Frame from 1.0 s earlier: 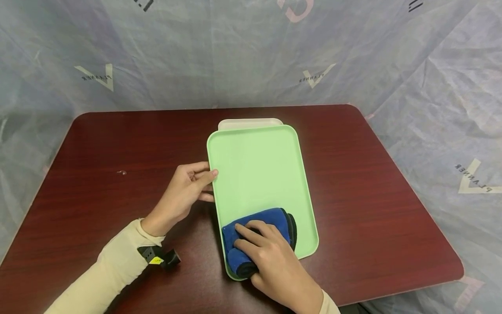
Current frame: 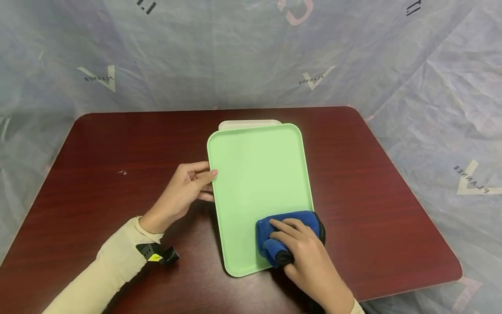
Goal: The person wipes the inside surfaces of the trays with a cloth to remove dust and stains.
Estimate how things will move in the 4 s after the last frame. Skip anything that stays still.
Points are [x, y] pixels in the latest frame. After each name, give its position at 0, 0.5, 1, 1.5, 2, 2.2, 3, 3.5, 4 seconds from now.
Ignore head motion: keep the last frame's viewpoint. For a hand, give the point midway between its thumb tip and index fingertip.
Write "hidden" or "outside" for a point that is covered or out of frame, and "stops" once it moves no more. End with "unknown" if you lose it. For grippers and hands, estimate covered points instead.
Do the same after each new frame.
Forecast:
blue cloth with black trim: [289, 235] [311, 231] [314, 234] [311, 238] [280, 243] [267, 244] [258, 251] [282, 245] [311, 242]
right hand: [281, 246] [306, 239] [310, 243] [304, 247] [270, 254] [256, 256] [249, 265] [275, 257] [307, 251]

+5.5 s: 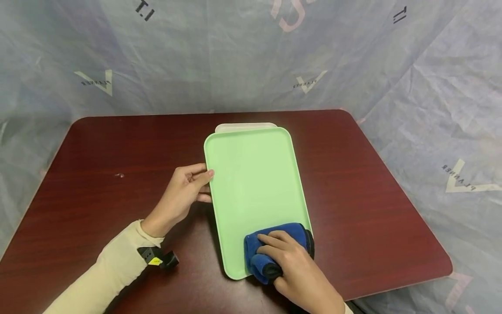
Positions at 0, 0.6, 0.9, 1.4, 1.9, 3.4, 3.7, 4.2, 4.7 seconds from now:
blue cloth with black trim: [278, 249] [254, 252] [256, 257] [274, 252] [296, 244] [287, 252] [265, 257] [256, 259] [262, 260]
right hand: [268, 260] [245, 264] [247, 271] [265, 262] [294, 254] [278, 263] [253, 270] [244, 273] [252, 275]

